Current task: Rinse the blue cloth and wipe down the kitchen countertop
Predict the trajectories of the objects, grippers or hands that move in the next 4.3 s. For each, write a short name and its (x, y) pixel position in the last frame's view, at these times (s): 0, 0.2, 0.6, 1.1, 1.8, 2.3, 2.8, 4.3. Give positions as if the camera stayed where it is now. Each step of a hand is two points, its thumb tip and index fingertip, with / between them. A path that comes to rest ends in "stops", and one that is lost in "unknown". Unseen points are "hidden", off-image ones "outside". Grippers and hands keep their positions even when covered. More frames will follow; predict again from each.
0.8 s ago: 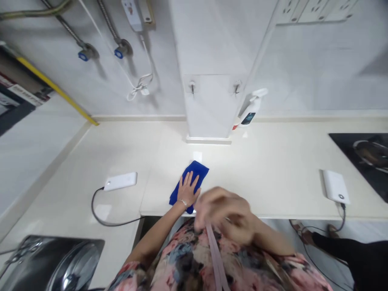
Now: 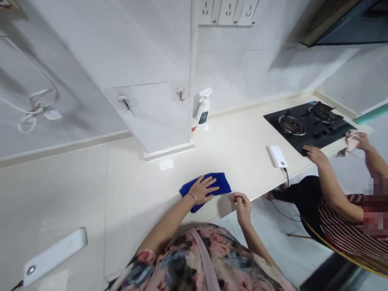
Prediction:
blue cloth: (206, 189) (199, 175) (173, 175) (157, 179) (151, 161) (177, 159) (186, 160) (205, 201)
left hand: (213, 194)/(219, 187) (206, 177)/(210, 170) (180, 176)/(180, 167) (153, 172)/(152, 170) (152, 160)/(149, 155) (182, 157)/(183, 152) (190, 161)/(195, 156) (162, 181)/(156, 173)
right hand: (236, 196)/(233, 195) (236, 195)/(233, 193) (234, 202)/(230, 201) (224, 199)/(220, 198) (223, 201)/(220, 199) (223, 200)/(219, 198) (222, 199)/(218, 198) (211, 202)/(212, 193)

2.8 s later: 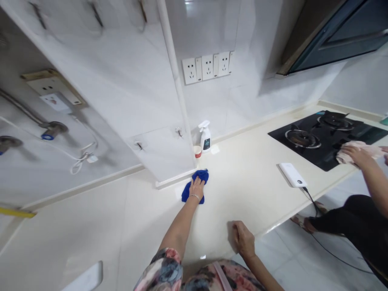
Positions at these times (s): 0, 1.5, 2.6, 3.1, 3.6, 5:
blue cloth: (195, 186) (217, 231) (209, 213) (251, 218) (222, 181) (224, 219)
left hand: (199, 187)/(204, 180) (174, 209)/(169, 201) (175, 208)/(169, 200) (176, 209)/(170, 201) (176, 212)/(170, 202) (175, 240)/(179, 230)
right hand: (236, 229)/(232, 226) (224, 232)/(224, 220) (211, 215)/(205, 198) (252, 217)/(247, 199) (210, 178)/(213, 168) (212, 210)/(215, 197)

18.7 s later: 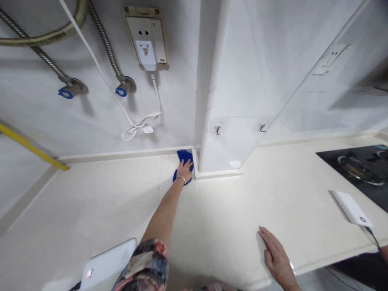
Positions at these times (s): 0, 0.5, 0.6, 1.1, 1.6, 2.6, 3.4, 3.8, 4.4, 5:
blue cloth: (184, 166) (185, 181) (186, 185) (191, 208) (194, 198) (198, 181) (190, 171) (189, 163) (188, 165) (192, 180)
left hand: (189, 172)/(192, 163) (191, 188)/(193, 176) (192, 193)/(194, 181) (202, 209)/(201, 198) unknown

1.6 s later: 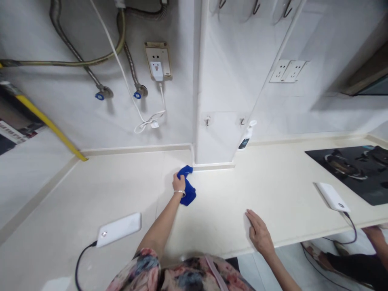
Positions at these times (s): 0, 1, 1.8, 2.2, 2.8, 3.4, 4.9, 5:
blue cloth: (190, 184) (195, 171) (189, 163) (187, 157) (187, 158) (189, 170) (199, 175) (199, 175)

